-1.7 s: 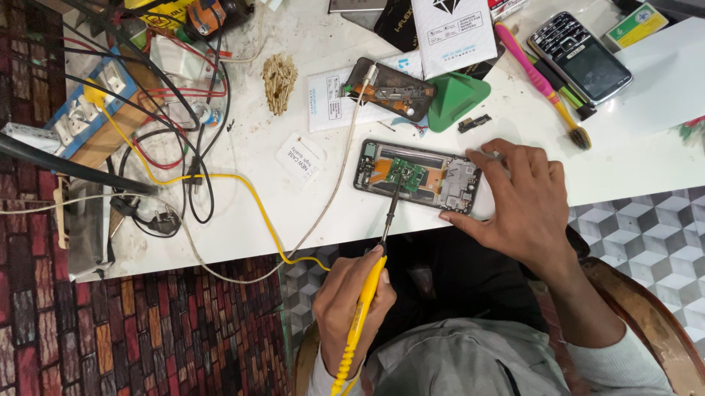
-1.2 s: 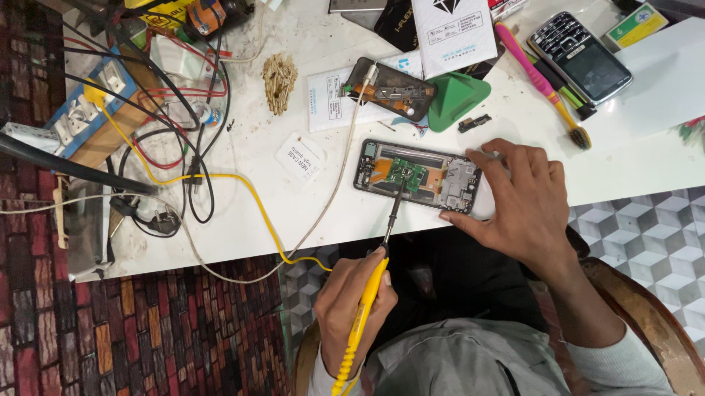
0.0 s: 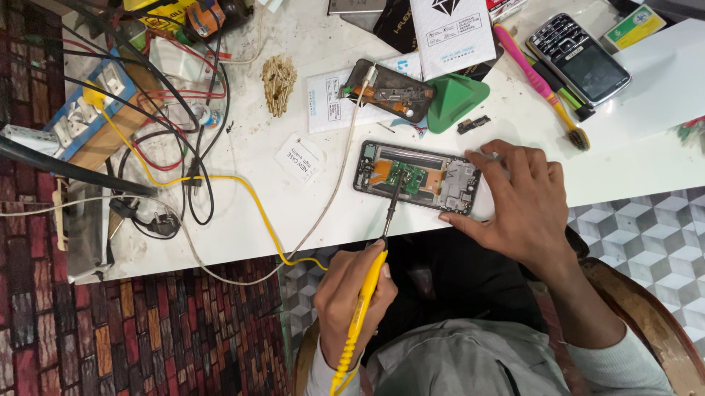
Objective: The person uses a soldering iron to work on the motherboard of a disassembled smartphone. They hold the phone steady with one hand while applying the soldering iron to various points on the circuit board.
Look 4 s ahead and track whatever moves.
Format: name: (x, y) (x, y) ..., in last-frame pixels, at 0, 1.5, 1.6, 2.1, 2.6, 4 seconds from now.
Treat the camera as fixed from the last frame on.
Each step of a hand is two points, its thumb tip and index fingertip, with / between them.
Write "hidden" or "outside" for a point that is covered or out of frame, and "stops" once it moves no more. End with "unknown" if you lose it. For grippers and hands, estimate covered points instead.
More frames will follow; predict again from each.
yellow soldering iron: (373, 274) (361, 295) (363, 292) (361, 274) stops
left hand: (381, 266)/(376, 241) (366, 295)/(355, 277) (366, 296)/(357, 277) (362, 269)/(357, 259) (365, 276)/(359, 263) (364, 277)/(358, 261)
right hand: (442, 218)/(473, 154) (445, 213)/(478, 161) (448, 213)/(480, 166) (451, 211)/(482, 172) stops

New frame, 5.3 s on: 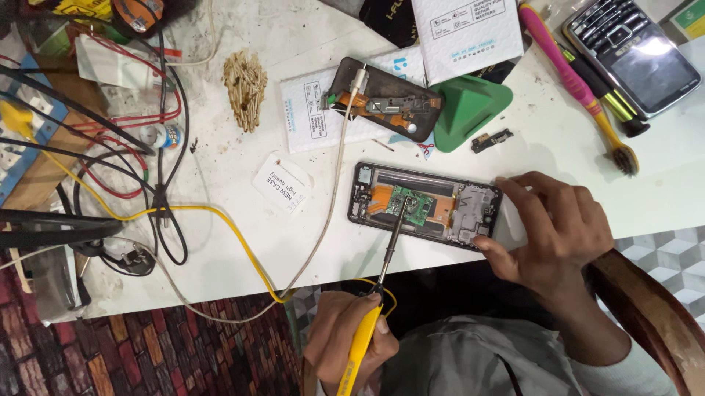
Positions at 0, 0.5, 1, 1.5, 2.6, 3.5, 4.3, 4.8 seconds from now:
right hand: (471, 235)/(508, 178) (472, 231)/(508, 177) (469, 225)/(508, 174) (469, 213)/(508, 169) (471, 203)/(507, 166) (485, 193)/(506, 167) stops

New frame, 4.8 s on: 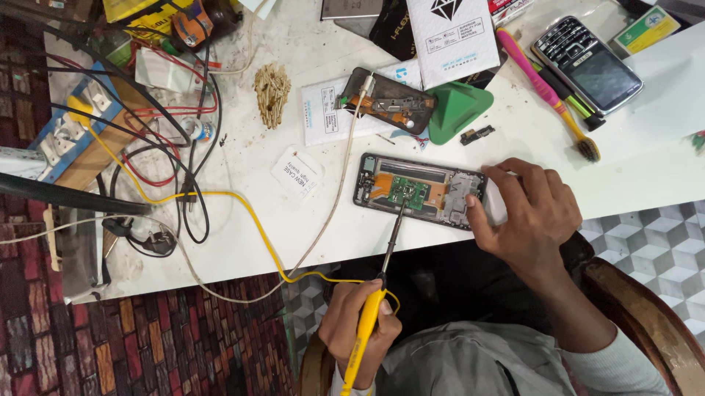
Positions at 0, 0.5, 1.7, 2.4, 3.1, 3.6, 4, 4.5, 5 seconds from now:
yellow soldering iron: (374, 299) (376, 299) (373, 299) (375, 297) (380, 300) (380, 300) (382, 296) (384, 295) (385, 287)
left hand: (376, 297)/(370, 277) (377, 298)/(371, 277) (377, 300)/(371, 278) (376, 300)/(370, 277) (385, 295)/(378, 277) (386, 298)/(379, 279) (385, 294)/(380, 274) (388, 293)/(383, 274) (389, 286)/(391, 259)

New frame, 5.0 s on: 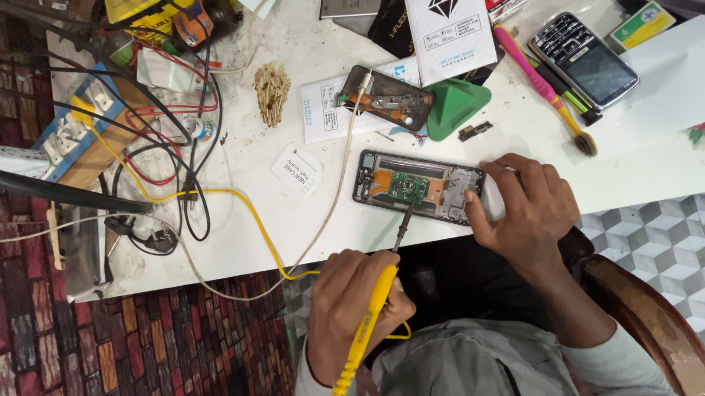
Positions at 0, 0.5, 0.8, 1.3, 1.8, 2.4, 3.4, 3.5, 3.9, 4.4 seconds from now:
yellow soldering iron: (383, 284) (356, 284) (356, 280) (373, 292) (377, 286) stops
left hand: (387, 282)/(388, 255) (366, 277)/(365, 250) (368, 279)/(361, 254) (383, 291)/(373, 271) (382, 286)/(373, 266) (377, 282)/(370, 265) stops

